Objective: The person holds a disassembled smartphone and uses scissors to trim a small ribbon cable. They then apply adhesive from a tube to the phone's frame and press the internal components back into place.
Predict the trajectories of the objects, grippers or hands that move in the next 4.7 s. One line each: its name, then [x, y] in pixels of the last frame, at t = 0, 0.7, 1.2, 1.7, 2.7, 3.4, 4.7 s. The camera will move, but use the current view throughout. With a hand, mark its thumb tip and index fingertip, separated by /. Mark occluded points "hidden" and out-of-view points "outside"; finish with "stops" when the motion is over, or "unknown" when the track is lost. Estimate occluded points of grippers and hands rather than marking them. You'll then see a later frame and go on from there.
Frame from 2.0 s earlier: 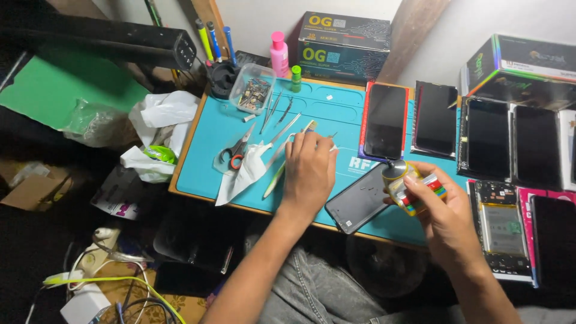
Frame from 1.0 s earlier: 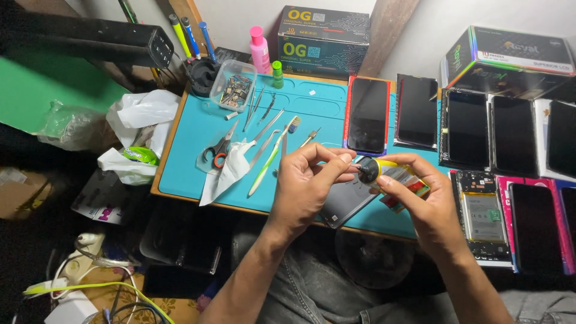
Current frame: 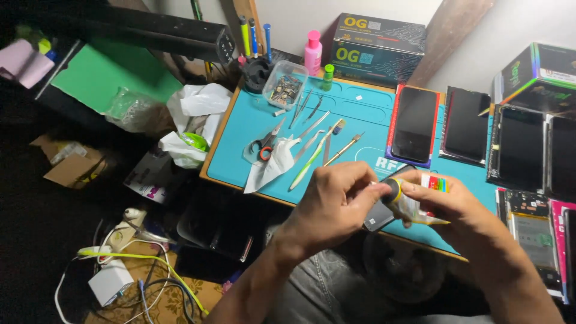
yellow adhesive tube: [414, 197] [236, 118] [240, 126] stops
disassembled smartphone with exposed battery: [531, 239] [531, 239] [531, 239] [554, 236] outside outside [574, 187]
left hand: [388, 188]/[370, 197] [214, 143]/[218, 145] [251, 155]/[242, 142] [454, 234]/[455, 229] [432, 250]/[468, 219] [456, 210]/[453, 194] [500, 194]/[488, 174]
right hand: [402, 189]/[391, 196] [501, 144]/[457, 141] [499, 235]/[540, 213] [505, 235]/[558, 223] [543, 202]/[521, 169] [539, 206]/[533, 174] [519, 197]/[528, 160]

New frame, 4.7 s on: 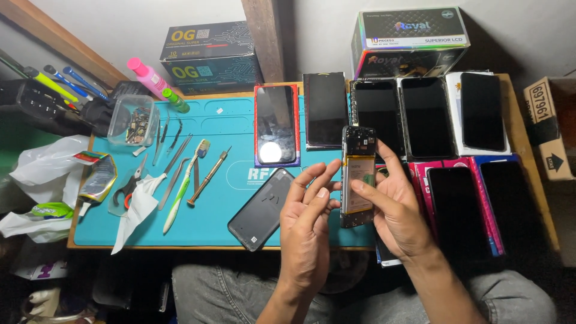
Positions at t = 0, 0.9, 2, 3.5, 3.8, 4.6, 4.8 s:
left hand: [326, 190]/[322, 168] [329, 191]/[325, 170] [332, 196]/[330, 173] [333, 198]/[334, 176] [331, 193]/[335, 176] [341, 176]/[348, 180] [340, 176]/[347, 180]
right hand: [356, 183]/[368, 138] [356, 184]/[371, 139] [355, 185]/[373, 139] [362, 187]/[370, 140] [368, 189]/[359, 144] [363, 191]/[369, 137] [363, 191]/[371, 138]

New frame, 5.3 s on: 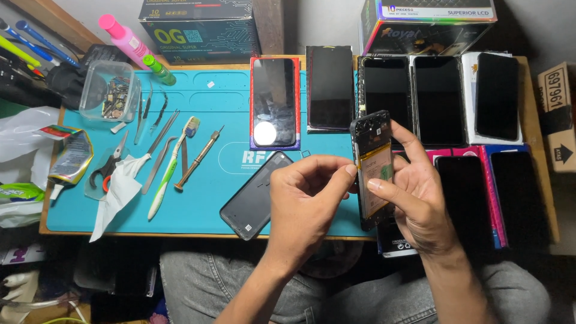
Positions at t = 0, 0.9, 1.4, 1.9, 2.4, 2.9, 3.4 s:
right hand: [373, 183]/[385, 122] [373, 183]/[385, 122] [374, 185]/[383, 124] [375, 186]/[371, 130] stops

